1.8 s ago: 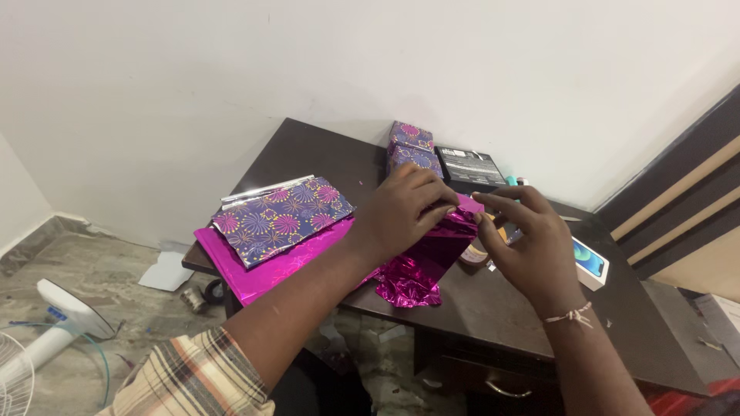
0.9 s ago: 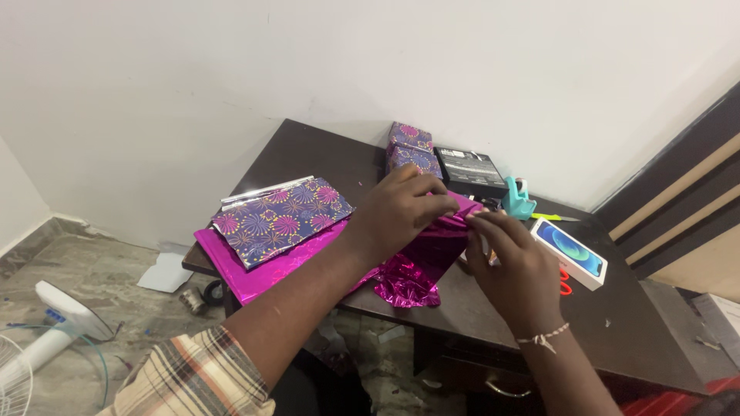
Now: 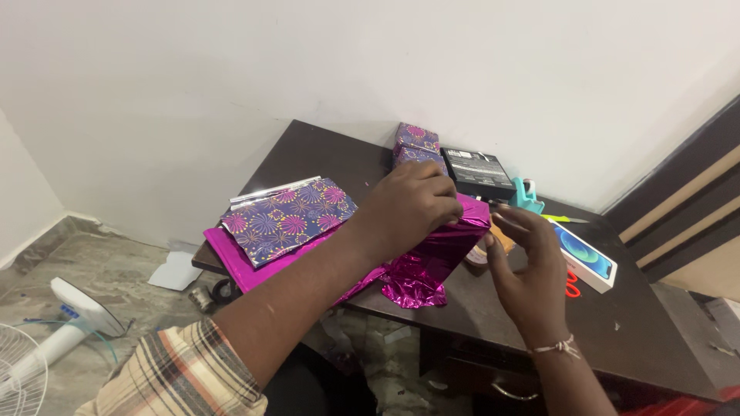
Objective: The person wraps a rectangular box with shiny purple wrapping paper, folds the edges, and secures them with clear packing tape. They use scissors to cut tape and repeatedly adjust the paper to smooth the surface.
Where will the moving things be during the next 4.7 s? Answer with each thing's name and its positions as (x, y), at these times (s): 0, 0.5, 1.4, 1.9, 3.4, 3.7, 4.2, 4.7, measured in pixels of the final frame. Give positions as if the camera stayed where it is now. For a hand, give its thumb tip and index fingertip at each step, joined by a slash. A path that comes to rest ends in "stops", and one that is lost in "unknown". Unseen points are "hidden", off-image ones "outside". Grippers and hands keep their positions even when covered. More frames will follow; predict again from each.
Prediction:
box wrapped in shiny purple paper: (441, 250) (440, 248) (447, 245) (438, 244) (432, 236) (432, 238) stops
left hand: (453, 217)/(452, 212) (453, 217)/(457, 209) (457, 222)/(471, 205) (447, 219)/(464, 190) (430, 192)/(435, 183) stops
right hand: (485, 236)/(502, 212) (481, 272)/(496, 248) (491, 266)/(517, 249) (503, 227)/(514, 203) (494, 204)/(478, 195) (480, 210)/(468, 195) (467, 207)/(465, 196) (461, 207)/(467, 203)

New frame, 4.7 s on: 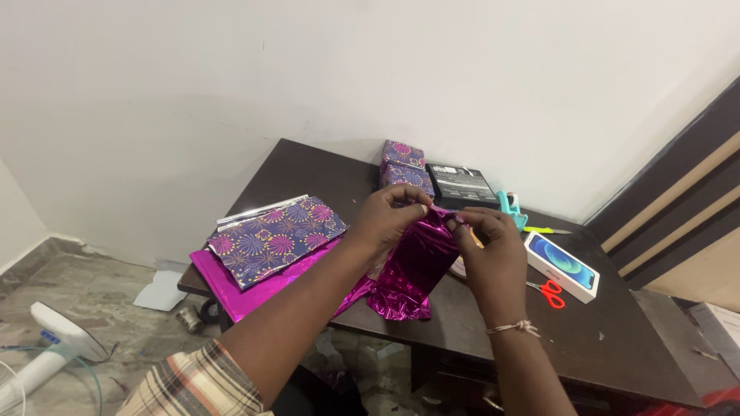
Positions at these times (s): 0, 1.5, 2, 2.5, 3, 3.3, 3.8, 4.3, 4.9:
left hand: (427, 209)/(429, 204) (428, 234)/(434, 217) (429, 235)/(440, 223) (428, 236)/(429, 220) (427, 236)/(425, 209) (428, 234)/(427, 209) (431, 234)/(436, 212) (432, 233)/(435, 214) (427, 233)/(434, 224)
right hand: (452, 223)/(458, 219) (481, 249)/(485, 243) (459, 236)/(463, 227) (453, 240)/(460, 233) (453, 236)/(458, 229) (441, 234)/(445, 220) (449, 236)/(450, 227) (450, 237)/(453, 223) (462, 236)/(464, 225)

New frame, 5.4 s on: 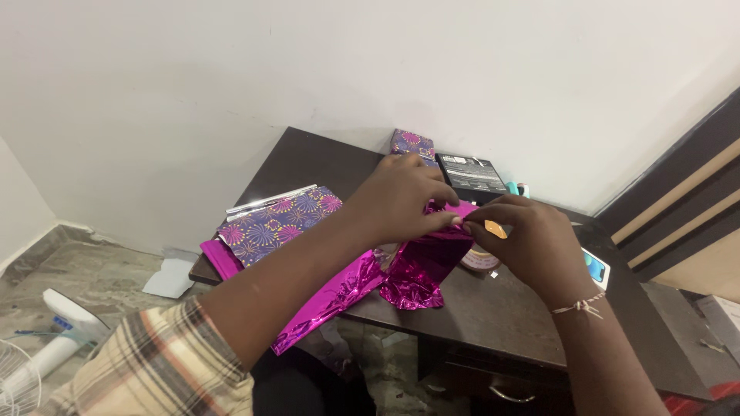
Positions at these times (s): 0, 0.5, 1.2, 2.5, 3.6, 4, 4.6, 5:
box wrapped in shiny purple paper: (431, 253) (433, 253) (432, 252) (439, 251) (460, 201) stops
brown packing tape roll: (482, 251) (482, 251) (482, 251) (483, 245) (499, 246) (486, 263) (476, 266) (475, 268)
left hand: (454, 224)/(450, 209) (451, 218)/(447, 209) (444, 220)/(443, 216) (451, 220)/(456, 219) (476, 295)/(499, 202) (466, 299)/(488, 219) (454, 301)/(477, 221) (450, 301)/(476, 223)
right hand: (467, 230)/(473, 219) (472, 229)/(473, 218) (466, 235)/(473, 222) (485, 253)/(512, 236) (463, 255)/(546, 219) (465, 265)/(493, 224) (490, 240)/(499, 236) (486, 239)/(490, 232)

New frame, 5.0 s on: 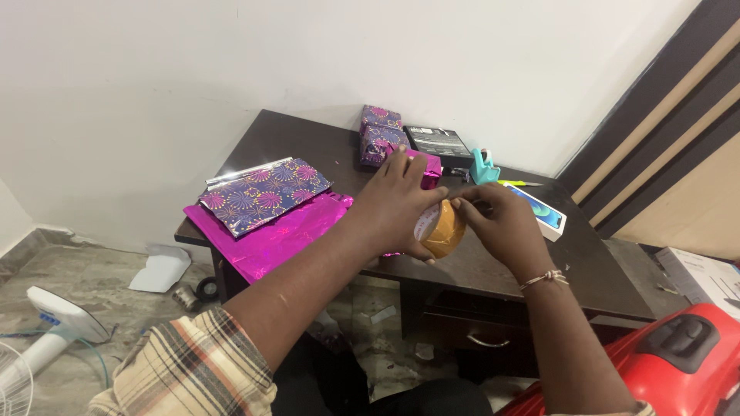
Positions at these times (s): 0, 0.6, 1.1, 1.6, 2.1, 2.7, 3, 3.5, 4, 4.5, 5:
brown packing tape roll: (441, 228) (444, 225) (450, 219) (436, 231) (429, 235) (424, 235) (424, 236) (432, 228) stops
red-handled scissors: (523, 234) (523, 234) (523, 234) (523, 234) (523, 234) (523, 242) (522, 243) (488, 211) (466, 208) (463, 216) (448, 245)
left hand: (425, 266)/(444, 190) (431, 260)/(445, 187) (449, 259)/(456, 169) (438, 221)/(438, 196) (432, 207)/(427, 200) (432, 214)/(425, 203) (431, 214)/(426, 203) (433, 203)/(432, 192) (436, 200)/(432, 189) (437, 197)/(433, 187) (429, 197)/(434, 187)
right hand: (454, 205)/(459, 199) (459, 203)/(466, 195) (472, 199)/(478, 196) (453, 209)/(457, 202) (466, 213)/(475, 194) (533, 246)/(533, 242) (529, 247)/(534, 249) (497, 219)/(498, 208) (483, 213)/(470, 199) (449, 223)/(450, 213) (457, 238)/(450, 231)

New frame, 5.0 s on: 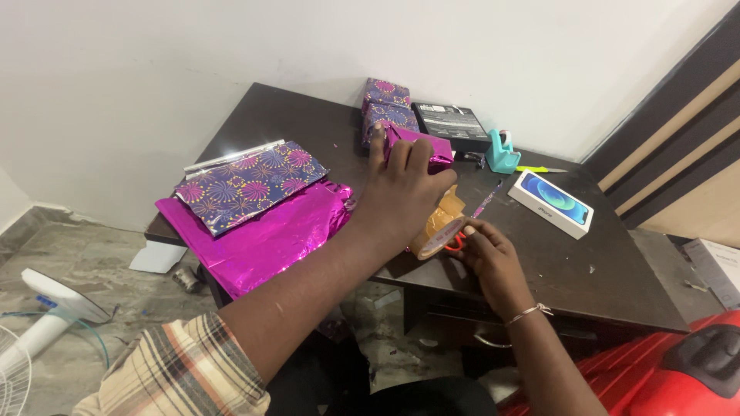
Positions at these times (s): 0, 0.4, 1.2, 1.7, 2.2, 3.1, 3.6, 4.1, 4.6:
red-handled scissors: (456, 242) (479, 244) (501, 247) (487, 241) (478, 237) (491, 241) (483, 241) stops
left hand: (436, 190)/(442, 178) (437, 193)/(444, 179) (445, 194)/(442, 183) (446, 193)/(447, 182) (442, 194)/(448, 183) (438, 194)/(441, 185) (444, 201)/(442, 191) (449, 237)/(434, 197) (457, 232)/(440, 183)
right hand: (465, 233)/(457, 225) (481, 251)/(495, 235) (498, 260)/(507, 275) (487, 255)/(513, 268) (484, 252)/(503, 257) (504, 251)/(509, 243) (467, 208)/(468, 179) (458, 203)/(465, 182) (463, 195)/(475, 170)

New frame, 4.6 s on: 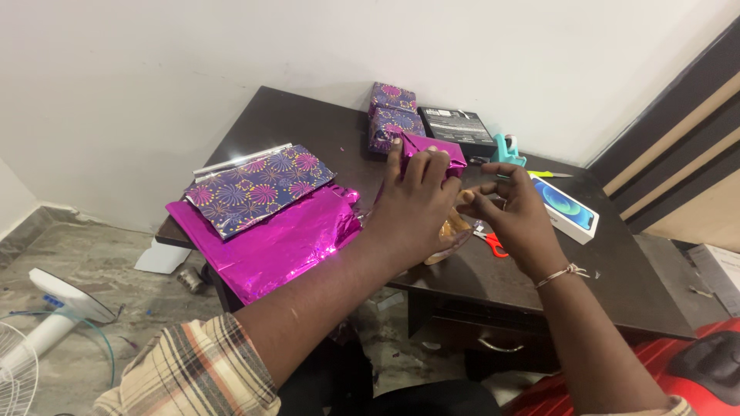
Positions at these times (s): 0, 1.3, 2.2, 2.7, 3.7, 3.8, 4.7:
box wrapped in shiny purple paper: (445, 156) (435, 190) stops
small piece of brown tape: (464, 198) (454, 153) (437, 164) (445, 173) (449, 174) (449, 176) (445, 169)
left hand: (465, 232)/(449, 184) (435, 187)/(447, 106) (439, 190)/(442, 120) (441, 192)/(448, 151) (438, 190)/(440, 167) (437, 191)/(438, 167) (442, 179)/(430, 164)
right hand: (471, 196)/(483, 171) (468, 156)/(506, 117) (449, 165)/(471, 126) (453, 171)/(453, 163) (450, 158)/(449, 168) (457, 155)/(454, 161) (457, 172)/(474, 140)

